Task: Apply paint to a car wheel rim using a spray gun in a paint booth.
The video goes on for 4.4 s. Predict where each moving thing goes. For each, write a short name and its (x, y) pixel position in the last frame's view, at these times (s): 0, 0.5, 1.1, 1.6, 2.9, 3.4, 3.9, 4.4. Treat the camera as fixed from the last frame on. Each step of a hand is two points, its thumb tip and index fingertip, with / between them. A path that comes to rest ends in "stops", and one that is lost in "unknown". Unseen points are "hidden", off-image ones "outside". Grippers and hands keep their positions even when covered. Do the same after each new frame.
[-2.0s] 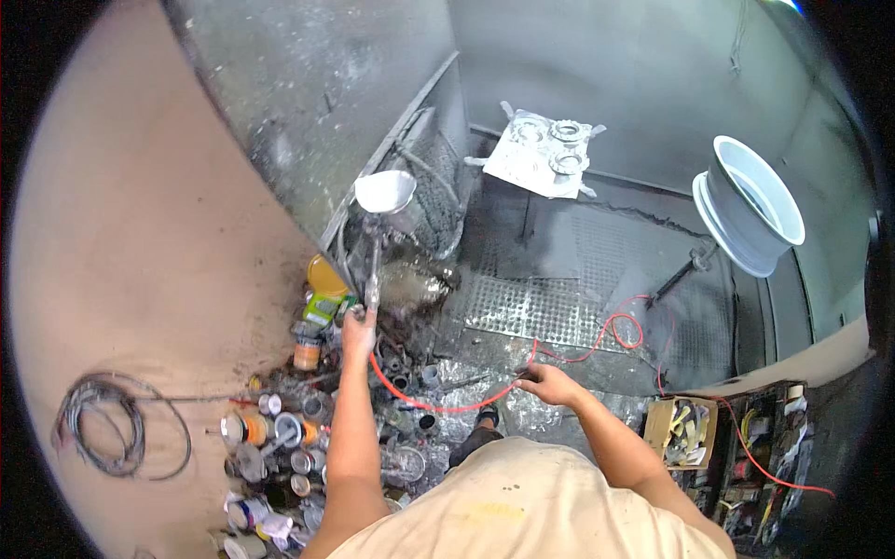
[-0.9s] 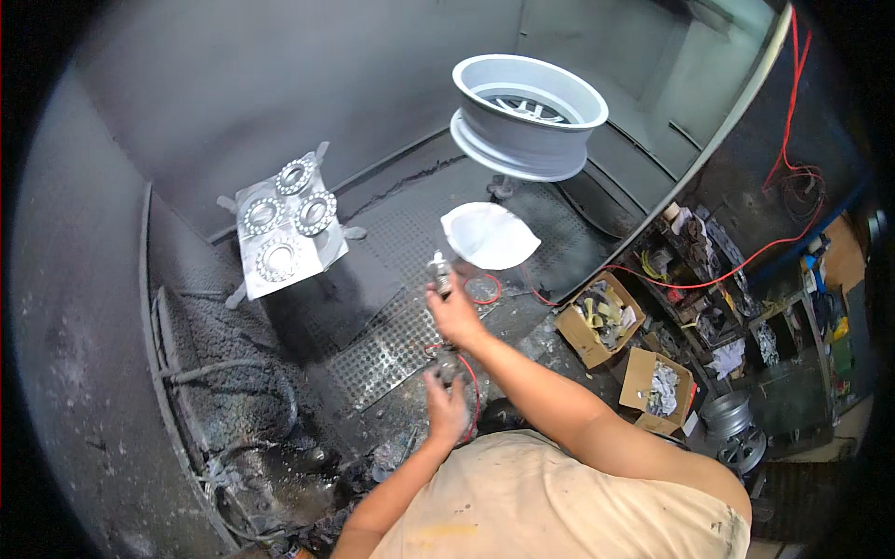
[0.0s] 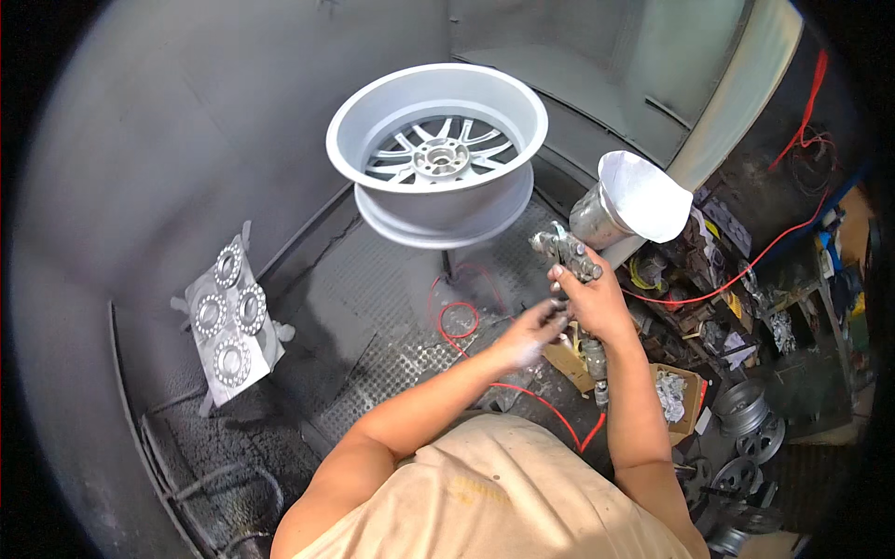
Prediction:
metal spray gun with cup and paper strainer: (572, 247) (477, 200) (581, 207) (551, 309) (616, 293) (624, 281) (544, 322) (549, 311)
red air hose: (531, 394) (469, 272) (484, 310) (504, 318) (566, 316) (561, 316) (498, 313) (487, 294)
left hand: (567, 320)/(574, 311) (391, 232)/(401, 225) (451, 324)/(466, 334) (493, 278)/(503, 259) (402, 212)/(401, 179) (350, 185)/(359, 167) (409, 211)/(405, 178) (358, 194)/(365, 175)
right hand: (558, 272)/(555, 248) (467, 238)/(457, 212) (555, 227)/(562, 213) (533, 328)/(538, 305) (595, 310)/(609, 288) (602, 299)/(618, 274) (522, 346)/(533, 312) (525, 336)/(533, 305)

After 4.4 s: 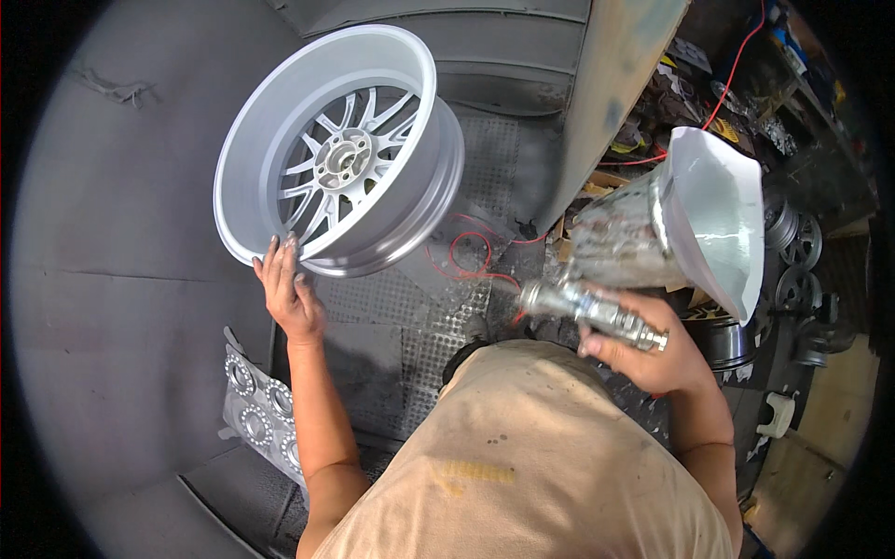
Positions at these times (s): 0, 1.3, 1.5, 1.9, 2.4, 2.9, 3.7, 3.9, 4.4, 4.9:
metal spray gun with cup and paper strainer: (598, 299) (562, 327) (578, 284) (560, 305) (628, 244) (637, 242) (631, 267) (583, 350) (610, 325) (640, 299)
silver alloy wheel rim: (341, 154) (322, 160) (320, 160) (315, 160) (326, 150) (331, 150) (325, 153) (318, 154) (292, 175) (292, 170)
red air hose: (517, 316) (485, 296) (511, 316) (483, 320) (566, 287) (576, 297) (561, 287) (512, 308) (528, 346) (563, 342)
left hand: (301, 270)/(294, 239) (269, 278)/(266, 247) (242, 278)/(239, 248) (307, 280)/(291, 242) (295, 271)/(288, 236) (238, 274)/(234, 247) (308, 282)/(295, 247) (270, 293)/(266, 260) (277, 319)/(260, 274) (285, 306)/(272, 264)
right hand: (587, 348)/(575, 297) (548, 380)/(539, 324) (559, 329)/(561, 270) (542, 355)/(537, 302) (610, 281)/(620, 232) (615, 281)/(620, 224) (613, 308)/(617, 254) (567, 400)/(559, 334) (580, 372)/(595, 309) (611, 342)/(629, 279)

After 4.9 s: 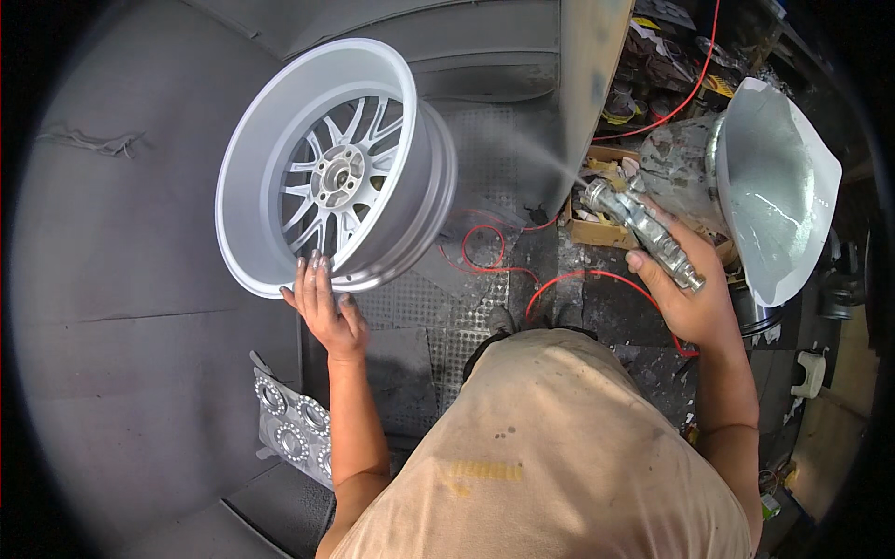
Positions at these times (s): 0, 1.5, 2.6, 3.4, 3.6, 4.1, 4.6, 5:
metal spray gun with cup and paper strainer: (649, 224) (637, 218) (270, 101) (308, 41) (341, 35) (317, 113) (299, 43) (373, 40)
silver alloy wheel rim: (337, 170) (302, 221) (356, 177) (339, 184) (332, 188) (330, 187) (332, 185) (318, 183)
red air hose: (594, 273) (587, 317) (331, 288) (397, 259) (418, 246) (339, 213) (367, 253) (398, 194)
left hand: (341, 292)/(324, 258) (508, 415)/(517, 390) (278, 254)/(294, 241) (318, 297)/(327, 286) (380, 299)/(381, 288) (331, 297)/(334, 286) (370, 300)/(379, 289) (402, 306)/(403, 281)
right hand: (634, 264)/(636, 209) (631, 268)/(618, 213) (274, 145)/(292, 123) (315, 73)/(323, 66) (347, 63)/(358, 54) (310, 144)/(336, 118) (300, 66)/(318, 56) (377, 64)/(394, 55)

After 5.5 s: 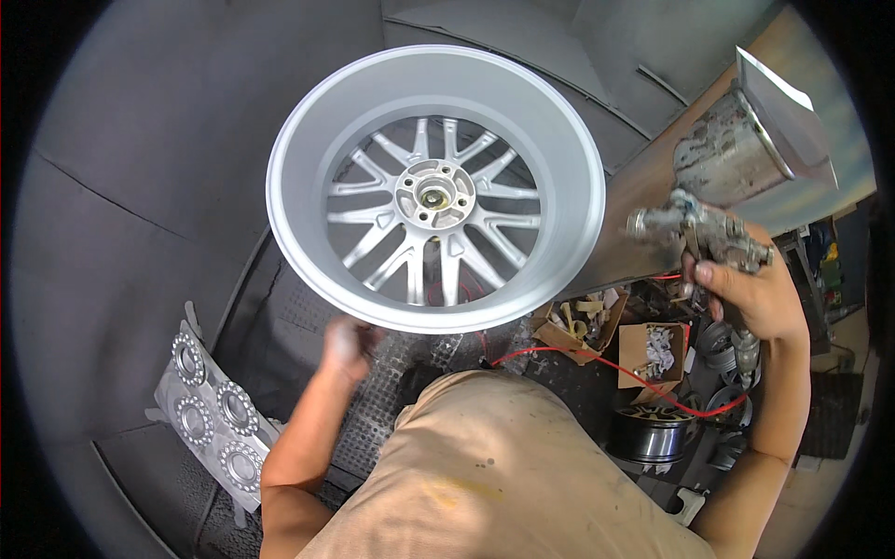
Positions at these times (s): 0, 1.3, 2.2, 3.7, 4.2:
metal spray gun with cup and paper strainer: (705, 224) (712, 217) (717, 245) (644, 259) (656, 259)
silver alloy wheel rim: (435, 193) (441, 188) (448, 194) (446, 198) (455, 200)
red air hose: (608, 362) (598, 375) (605, 410) (570, 387) (592, 365)
left hand: (361, 313)/(373, 307) (359, 315)/(369, 306) (357, 317)/(363, 302) (343, 308)/(354, 299) (441, 359)/(441, 337)
right hand: (697, 266)/(687, 226) (702, 263)/(693, 220) (706, 293)/(694, 248) (620, 307)/(614, 252) (632, 293)/(630, 244)

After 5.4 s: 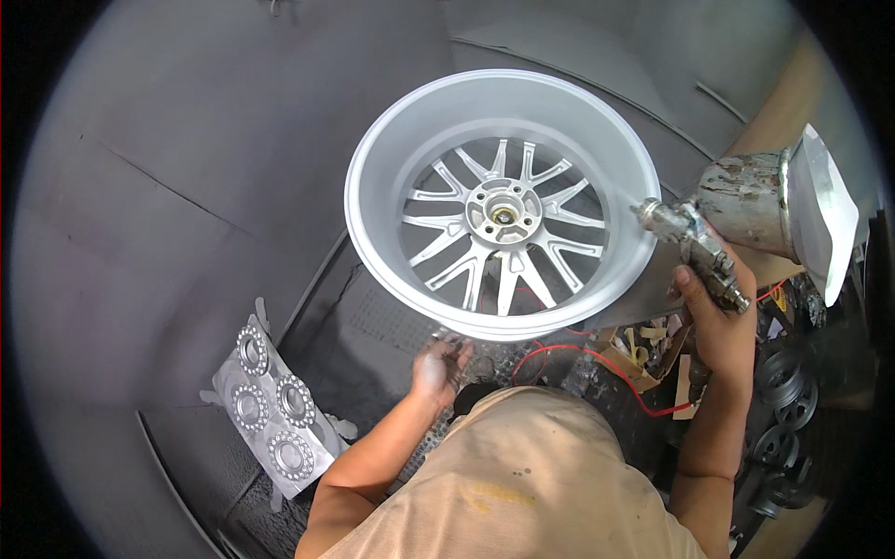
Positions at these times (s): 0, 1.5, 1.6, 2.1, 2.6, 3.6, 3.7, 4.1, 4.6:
metal spray gun with cup and paper strainer: (702, 238) (695, 233) (695, 230) (695, 243) (698, 265) (701, 237) (712, 224) (671, 277) (695, 245)
silver alloy wheel rim: (502, 210) (492, 214) (490, 214) (492, 216) (493, 216) (493, 213) (490, 211) stops
red air hose: (601, 359) (582, 352) (581, 364) (586, 344) (584, 374) (581, 340) (573, 352) (554, 373) (556, 373)
left hand: (451, 343)/(454, 331) (411, 317)/(420, 311) (422, 320)/(432, 315) (493, 365)/(496, 344) (409, 312)/(416, 304) (486, 370)/(499, 356) (450, 353)/(458, 338) (440, 344)/(443, 321) (418, 331)/(418, 314)
right hand: (676, 273)/(686, 226) (667, 276)/(676, 230) (671, 266)/(684, 220) (669, 283)/(680, 226) (678, 309)/(675, 259) (672, 277)/(683, 229) (684, 259)/(693, 213) (654, 332)/(651, 268) (667, 284)/(683, 241)

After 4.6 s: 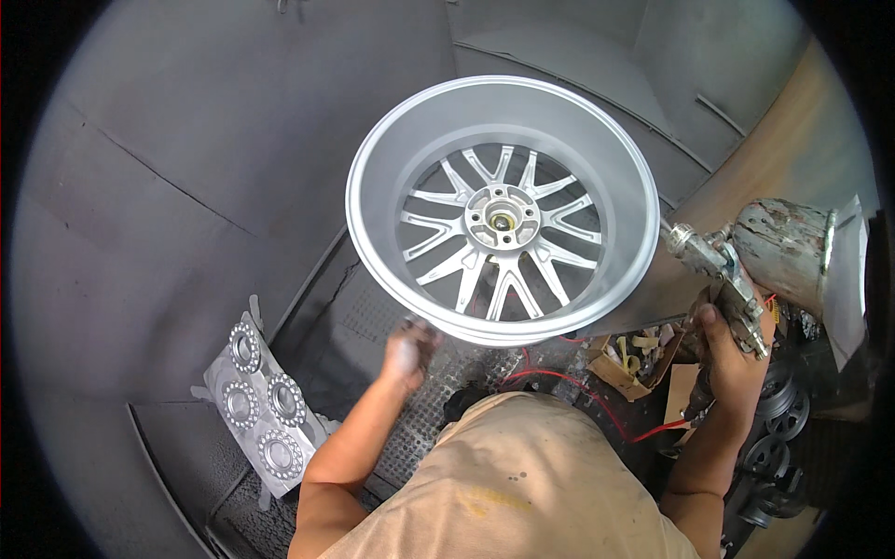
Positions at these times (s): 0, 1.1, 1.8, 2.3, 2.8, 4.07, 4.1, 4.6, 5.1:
metal spray gun with cup and paper strainer: (727, 271) (768, 148) (790, 379) (700, 268) (678, 44) (772, 171) (775, 158) (797, 258) (745, 243)
red air hose: (587, 389) (645, 383) (689, 419) (595, 440) (623, 396) (640, 417) (642, 415) (684, 393) (648, 410)
left hand: (428, 334)/(427, 316) (445, 344)/(448, 325) (569, 406)/(583, 389) (454, 352)/(455, 338) (517, 391)/(526, 367) (430, 328)/(435, 319) (417, 314)/(421, 306) (485, 383)/(489, 363) (519, 393)/(525, 369)
right hand: (702, 308)/(714, 264) (756, 170)/(751, 167) (781, 434)/(783, 364) (703, 351)/(698, 242) (660, 72)/(673, 86) (768, 220)/(760, 212) (768, 198)/(765, 199) (789, 288)/(788, 269) (735, 290)/(723, 243)

